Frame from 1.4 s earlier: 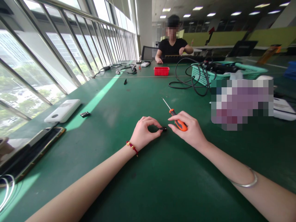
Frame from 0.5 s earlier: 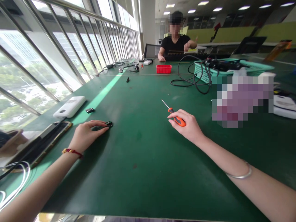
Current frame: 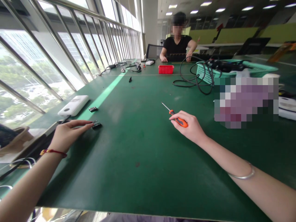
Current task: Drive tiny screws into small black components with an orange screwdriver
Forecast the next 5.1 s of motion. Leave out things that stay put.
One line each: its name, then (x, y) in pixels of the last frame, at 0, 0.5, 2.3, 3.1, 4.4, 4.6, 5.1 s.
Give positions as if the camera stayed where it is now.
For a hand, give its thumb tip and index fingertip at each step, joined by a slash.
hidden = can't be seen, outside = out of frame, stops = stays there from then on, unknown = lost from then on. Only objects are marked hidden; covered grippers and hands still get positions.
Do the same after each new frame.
orange and black screwdriver: (176, 117) (176, 117) (174, 119) (175, 118) (189, 109) (194, 112) (189, 116)
small black component: (97, 126) (97, 125) (103, 125) (168, 124) stops
left hand: (95, 126)/(91, 125) (96, 127)/(93, 125) (102, 128)/(98, 126) (165, 126)/(166, 125) stops
right hand: (173, 122)/(171, 122) (173, 122)/(170, 122) (173, 123)/(170, 124) (172, 123)/(170, 123) (183, 114)/(183, 110) (188, 113)/(191, 112) (184, 115)/(189, 116)

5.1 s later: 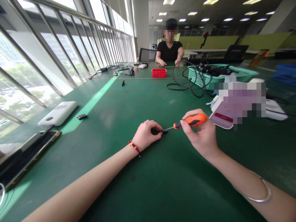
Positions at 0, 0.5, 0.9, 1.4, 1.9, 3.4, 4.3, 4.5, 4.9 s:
orange and black screwdriver: (186, 123) (187, 126) (186, 127) (185, 129) (183, 134) (183, 138) stops
right hand: (181, 122)/(186, 123) (179, 122)/(183, 123) (178, 125)/(185, 112) (176, 130)/(186, 110) (174, 132)/(184, 111) (172, 136)/(177, 115) (172, 137)/(182, 111) (172, 137)/(174, 127) (172, 136)/(177, 117)

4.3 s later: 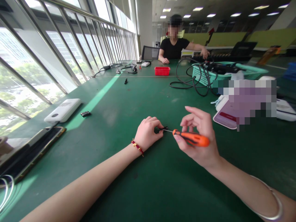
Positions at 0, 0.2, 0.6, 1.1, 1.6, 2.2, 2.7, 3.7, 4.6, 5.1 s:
orange and black screwdriver: (186, 136) (187, 137) (187, 138) (186, 139) (185, 137) (183, 131) (180, 126) (190, 129) (191, 126) (190, 129)
right hand: (175, 136)/(186, 109) (175, 135)/(177, 125) (175, 135)/(181, 115) (173, 137)/(177, 122) (174, 136)/(178, 118) (177, 134)/(179, 118) (178, 133)/(182, 115) (185, 123)/(185, 130) (182, 124)/(192, 108) (182, 125)/(187, 114)

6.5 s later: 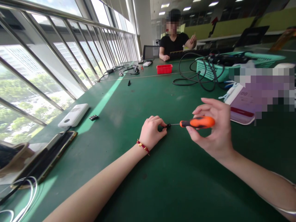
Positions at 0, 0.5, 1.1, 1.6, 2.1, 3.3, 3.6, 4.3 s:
orange and black screwdriver: (193, 123) (196, 120) (197, 129) (197, 127) (200, 127) (199, 127) (197, 120) (201, 130)
right hand: (186, 128)/(202, 101) (187, 128)/(201, 102) (189, 126)/(200, 104) (188, 123)/(191, 113) (192, 122)/(194, 129) (191, 125)/(195, 127) (190, 125)/(198, 116) (192, 124)/(192, 132)

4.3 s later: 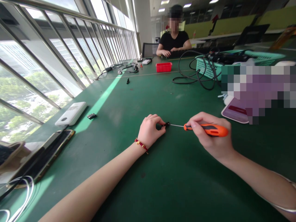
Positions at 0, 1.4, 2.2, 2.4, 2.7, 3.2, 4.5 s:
orange and black screwdriver: (200, 129) (180, 123) (180, 122) (180, 122) (180, 122) (179, 120) (185, 117)
left hand: (163, 127)/(164, 128) (168, 130)/(169, 129) (168, 128)/(169, 128) (168, 128)/(169, 128) (168, 128)/(169, 128) (168, 126)/(168, 126) (169, 130)/(170, 129)
right hand: (190, 123)/(191, 130) (176, 128)/(174, 127) (175, 128)/(174, 127) (175, 128)/(173, 127) (175, 128)/(174, 127) (174, 126)/(174, 125) (179, 118)/(179, 121)

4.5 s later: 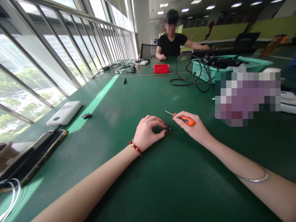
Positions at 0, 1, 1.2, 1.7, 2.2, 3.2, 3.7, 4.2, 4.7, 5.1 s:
orange and black screwdriver: (181, 118) (178, 119) (178, 119) (178, 119) (178, 119) (178, 120) (175, 123) (172, 125) stops
small black component: (166, 128) (114, 131) (107, 131) (109, 130) (109, 130) (110, 129) (150, 132) (165, 130) stops
left hand: (165, 131)/(166, 130) (113, 136)/(113, 135) (102, 134)/(102, 132) (107, 133)/(105, 131) (107, 133)/(106, 130) (110, 131)/(109, 130) (150, 133)/(150, 133) (162, 133)/(165, 132) stops
right hand: (175, 119)/(174, 122) (174, 123)/(173, 124) (173, 124)/(173, 124) (174, 123)/(173, 124) (174, 124)/(173, 124) (173, 124)/(173, 124) (170, 129)/(169, 127) (168, 132)/(167, 131) stops

